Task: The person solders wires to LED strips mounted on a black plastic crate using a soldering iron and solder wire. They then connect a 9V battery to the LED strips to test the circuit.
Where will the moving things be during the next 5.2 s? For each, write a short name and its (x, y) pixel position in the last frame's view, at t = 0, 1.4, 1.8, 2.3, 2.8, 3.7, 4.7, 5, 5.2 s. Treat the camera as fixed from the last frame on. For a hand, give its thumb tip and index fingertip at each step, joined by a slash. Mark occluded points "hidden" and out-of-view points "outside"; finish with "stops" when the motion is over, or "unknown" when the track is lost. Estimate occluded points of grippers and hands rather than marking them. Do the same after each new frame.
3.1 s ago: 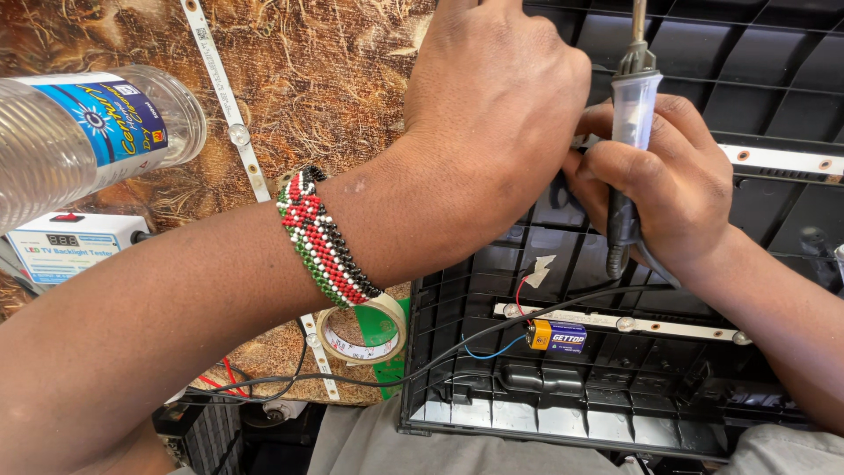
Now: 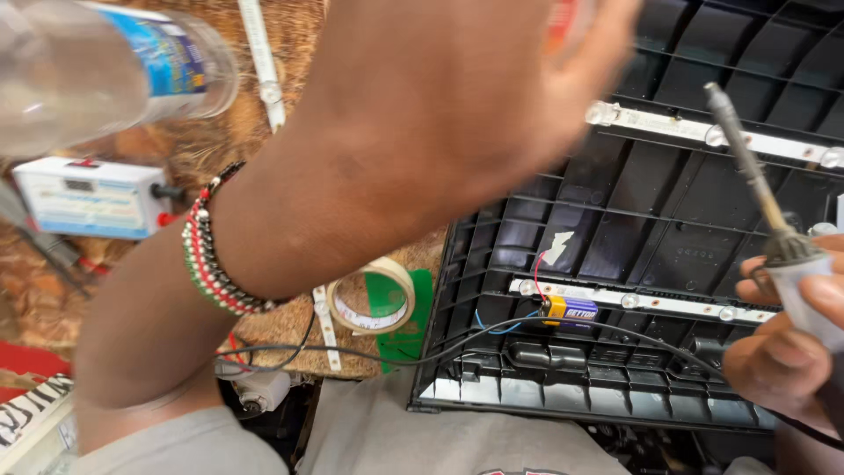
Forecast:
soldering iron: (798, 270) hidden outside outside (536, 432) (529, 390) stops
solder wire spool with orange label: (564, 24) (357, 54) stops
black plastic TV casing with LED strips: (673, 218) (738, 341) (668, 439) (586, 342) stops
left hand: (514, 8)/(478, 67) (496, 21)/(491, 33) (449, 282)/(435, 255) (524, 310)/(537, 314) (522, 283)/(528, 282) (525, 278)/(541, 276) stops

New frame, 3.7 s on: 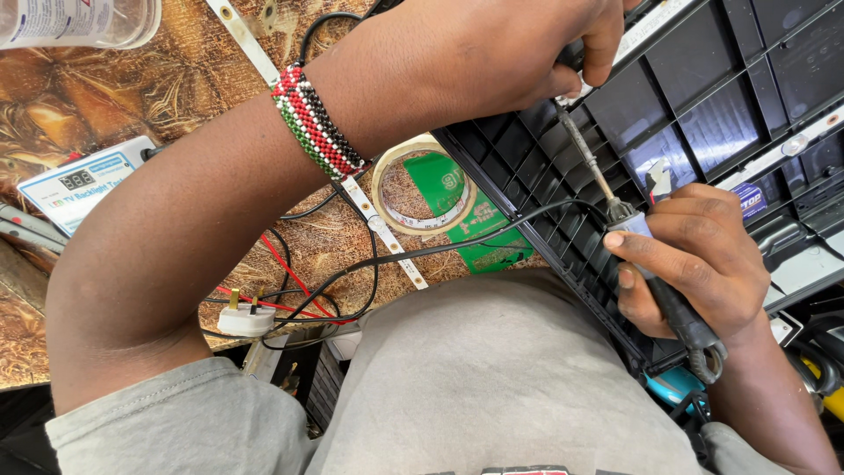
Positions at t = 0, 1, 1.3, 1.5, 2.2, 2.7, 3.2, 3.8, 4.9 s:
soldering iron: (633, 235) (630, 232) (630, 232) (629, 234) (627, 231) (631, 230) (686, 296) (772, 411) (427, 473)
black plastic TV casing with LED strips: (699, 132) (699, 132) (699, 132) (699, 132) (699, 132) (699, 132) (699, 132) (794, 75) outside
left hand: (575, 97)/(594, 73) (573, 90)/(594, 72) (572, 94)/(592, 74) (572, 94)/(592, 73) (571, 96)/(592, 77) (571, 95)/(588, 79) (561, 108)/(584, 77) (588, 133)/(578, 68) outside
right hand: (632, 268)/(615, 246) (627, 263)/(614, 242) (628, 264)/(615, 243) (629, 267)/(614, 245) (625, 265)/(613, 244) (631, 267)/(625, 243) (690, 349)/(687, 303) (760, 458)/(771, 403) outside/(393, 432)

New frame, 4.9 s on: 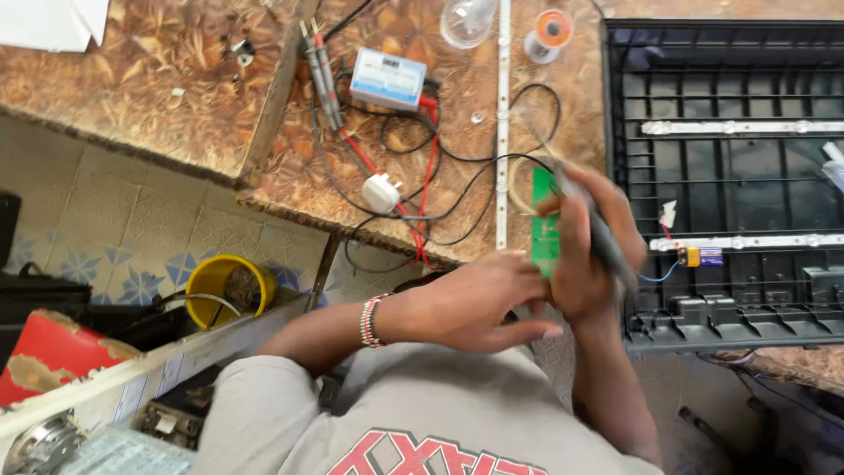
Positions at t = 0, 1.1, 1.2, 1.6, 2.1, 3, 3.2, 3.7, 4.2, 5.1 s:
9V battery with red and blue leads: (703, 256) (703, 256) (703, 256) (703, 256) (703, 256) (703, 256) (703, 256) (699, 212) (700, 149) (712, 127)
left hand: (559, 341)/(539, 324) (267, 172)/(271, 163) (268, 172)/(273, 164) (269, 174)/(275, 166) (279, 187)/(280, 180) (662, 231)/(669, 204) (638, 259)/(637, 237) (667, 206)/(677, 205) (684, 103)/(683, 104) (670, 94)/(691, 82)

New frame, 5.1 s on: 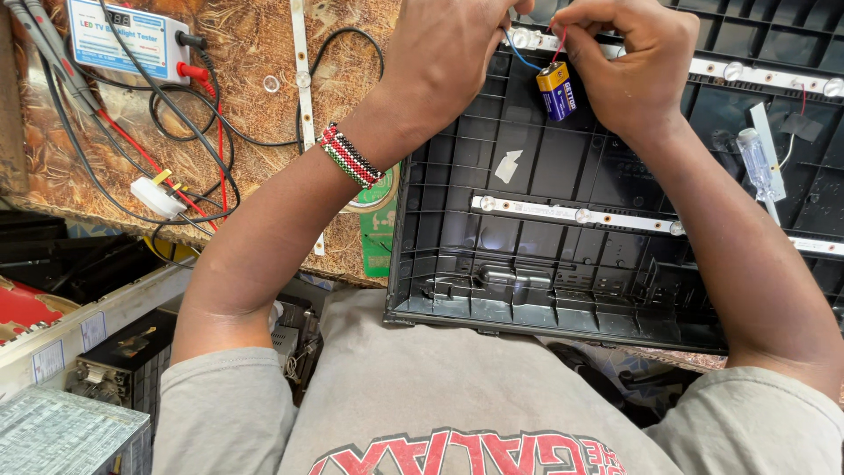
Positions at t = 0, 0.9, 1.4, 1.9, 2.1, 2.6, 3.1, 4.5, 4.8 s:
9V battery with red and blue leads: (557, 91) (563, 85) (559, 87) (564, 85) (586, 95) (640, 81) (628, 62) (620, 65) (618, 66)
left hand: (503, 36)/(520, 21) (493, 24)/(492, 38) (491, 23)/(489, 37) unknown
right hand: (562, 20)/(560, 24) (554, 21)/(560, 31) (551, 27)/(553, 38) (564, 25)/(565, 35) (632, 38)/(629, 47) (711, 60)/(709, 63) (671, 51)/(668, 58) (669, 57)/(668, 71) (669, 61)/(669, 69)

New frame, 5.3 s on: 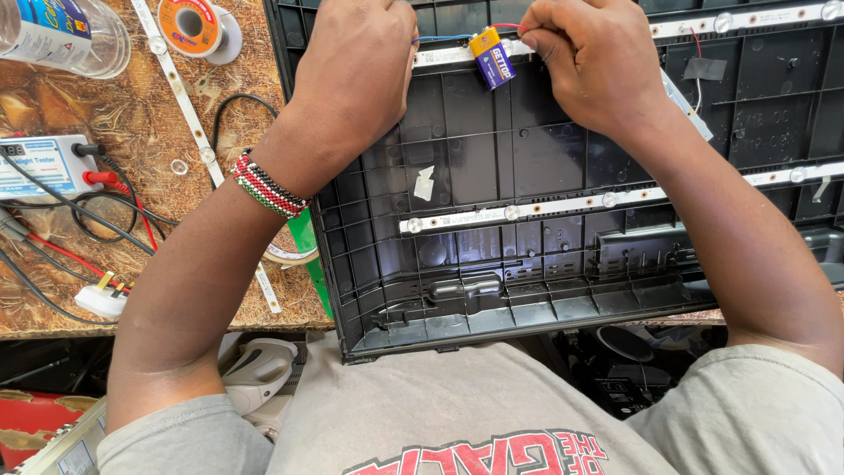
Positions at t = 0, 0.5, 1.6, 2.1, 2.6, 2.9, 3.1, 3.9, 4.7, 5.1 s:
9V battery with red and blue leads: (492, 58) (491, 58) (411, 69) (153, 321) (178, 166) stops
left hand: (407, 51)/(403, 57) (408, 49)/(402, 56) (359, 173)/(367, 164) (40, 360)/(70, 330) outside unknown
right hand: (532, 35)/(530, 40) (533, 37)/(532, 42) (470, 118)/(474, 112) (391, 360)/(377, 316) (543, 359)/(535, 307) (545, 363)/(552, 324) (551, 360)/(554, 329) outside outside (468, 415)/(479, 354)

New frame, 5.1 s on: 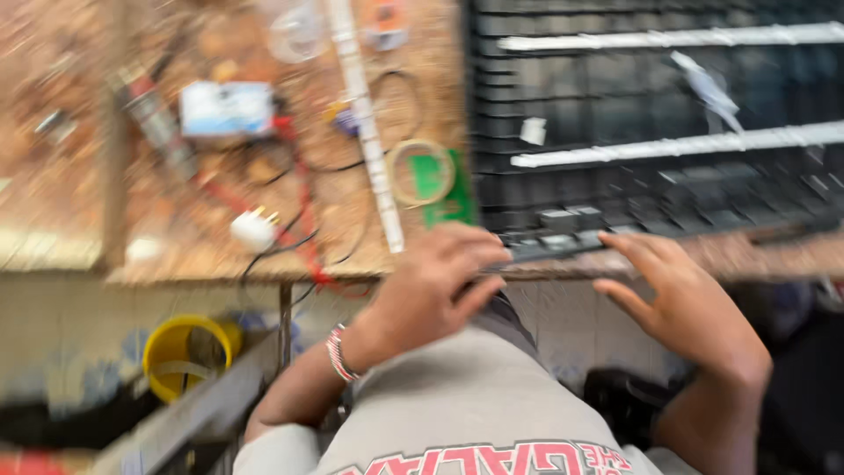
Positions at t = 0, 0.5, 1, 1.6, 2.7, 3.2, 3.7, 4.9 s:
black plastic TV casing with LED strips: (666, 112) (709, 130) (734, 113) (673, 123) (775, 76) (791, 38) outside (722, 107)
clear-handled screwdriver: (709, 92) (729, 89) outside outside stops
short white LED strip piece: hidden hidden (841, 110) (830, 93) outside stops
dark green-handled pliers: (812, 232) (812, 232) (812, 232) (812, 232) (839, 230) (816, 236) stops
left hand: (496, 281)/(501, 261) (656, 295)/(670, 252) (684, 259)/(684, 218) (792, 115)/(782, 131) outside unknown
right hand: (604, 300)/(605, 245) (731, 119)/(751, 112) outside outside outside/(825, 218) (741, 87)/(730, 80) (648, 70)/(652, 53) (731, 239)/(733, 212)

